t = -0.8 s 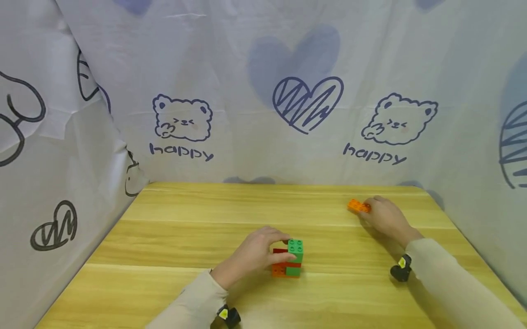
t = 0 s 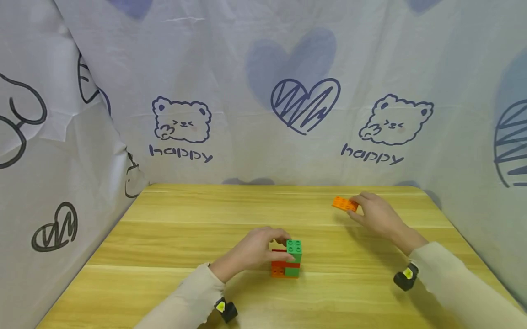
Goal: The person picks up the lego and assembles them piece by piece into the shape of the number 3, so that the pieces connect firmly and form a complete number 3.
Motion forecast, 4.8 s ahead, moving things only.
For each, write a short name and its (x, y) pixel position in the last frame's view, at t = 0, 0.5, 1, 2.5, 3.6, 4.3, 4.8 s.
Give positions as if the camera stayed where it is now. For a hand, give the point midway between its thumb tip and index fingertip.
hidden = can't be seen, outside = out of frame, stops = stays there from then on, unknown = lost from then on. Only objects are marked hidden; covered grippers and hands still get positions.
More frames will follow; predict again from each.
flat orange lego plate: (345, 204) (334, 208) (321, 215) (293, 241) (288, 244) stops
right hand: (343, 205) (333, 208) (321, 216) (295, 239) (290, 242) stops

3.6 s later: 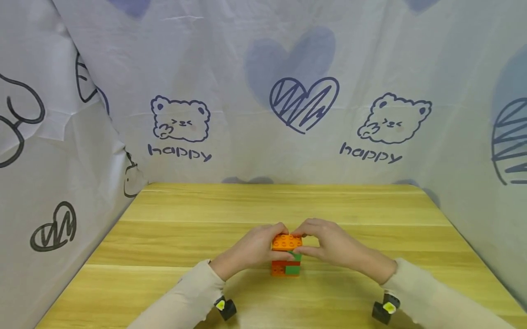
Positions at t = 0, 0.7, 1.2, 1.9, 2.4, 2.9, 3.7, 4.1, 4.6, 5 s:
left hand: (288, 245) (286, 238) (287, 240) (286, 240) (285, 239) (277, 240) (272, 254) (273, 254) (276, 253) (277, 246)
right hand: (289, 241) (289, 241) (290, 241) (289, 242) (289, 241) (292, 243) (293, 251) (293, 252) (292, 251) (292, 243)

